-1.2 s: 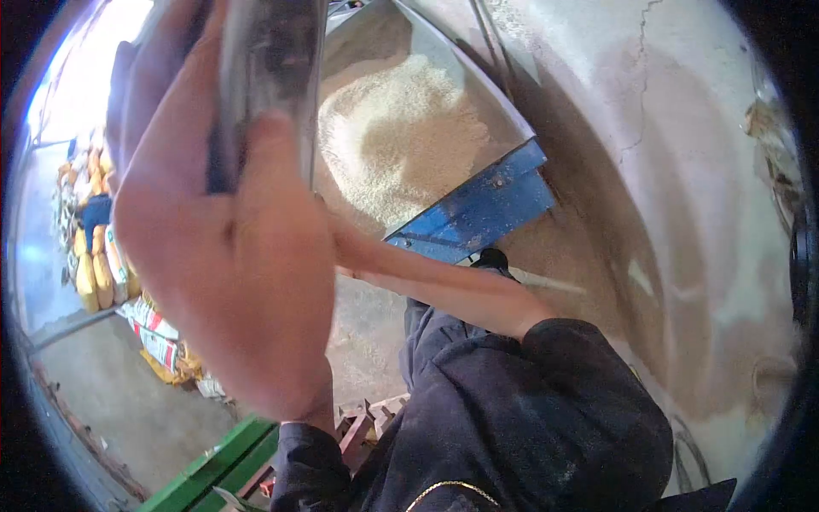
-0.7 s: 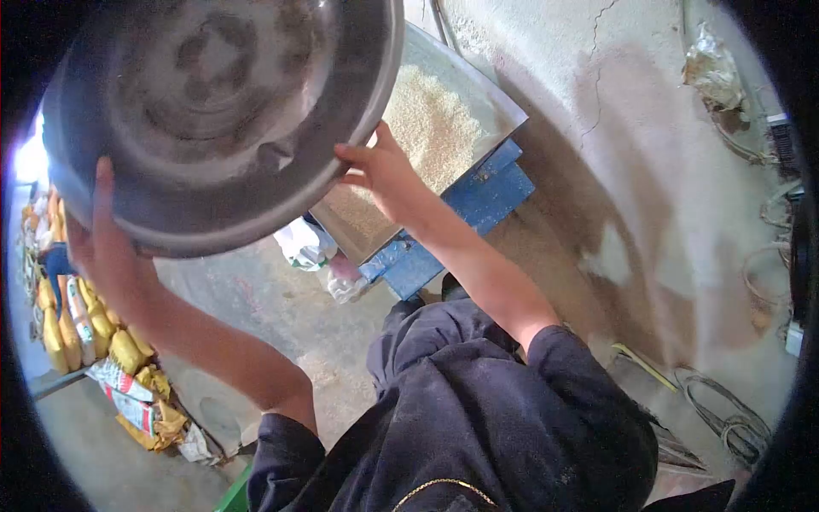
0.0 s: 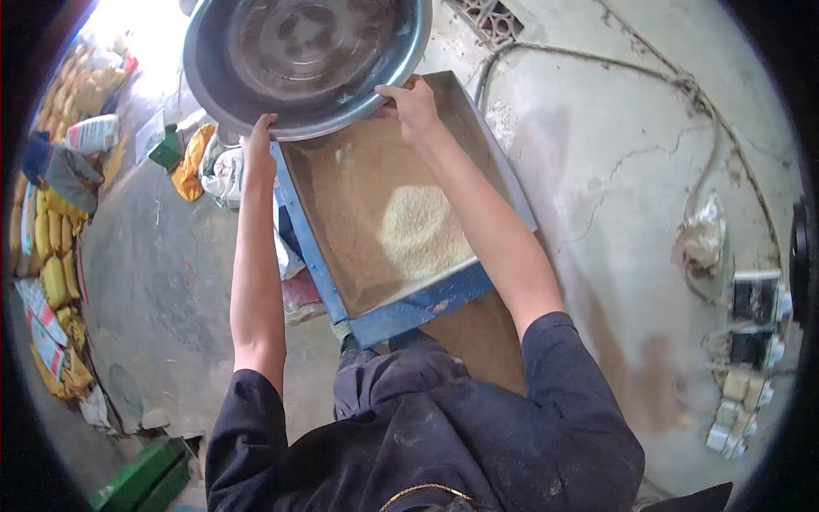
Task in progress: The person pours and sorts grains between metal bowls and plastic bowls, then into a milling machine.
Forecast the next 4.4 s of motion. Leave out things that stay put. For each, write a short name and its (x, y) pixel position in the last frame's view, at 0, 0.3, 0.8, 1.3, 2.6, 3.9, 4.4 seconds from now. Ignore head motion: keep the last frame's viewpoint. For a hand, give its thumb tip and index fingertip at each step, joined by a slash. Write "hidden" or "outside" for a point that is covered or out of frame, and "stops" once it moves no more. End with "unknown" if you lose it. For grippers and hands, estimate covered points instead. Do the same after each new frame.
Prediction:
large metal bowl: (305, 41) (309, 42) (296, 61) (300, 69) (302, 89) hidden hidden
right hand: (381, 88)/(395, 78) (398, 72)/(387, 68) (365, 149)/(377, 133) (329, 164)/(337, 162) (336, 222)/(325, 203) (361, 254)/(356, 248) (390, 239)/(389, 229)

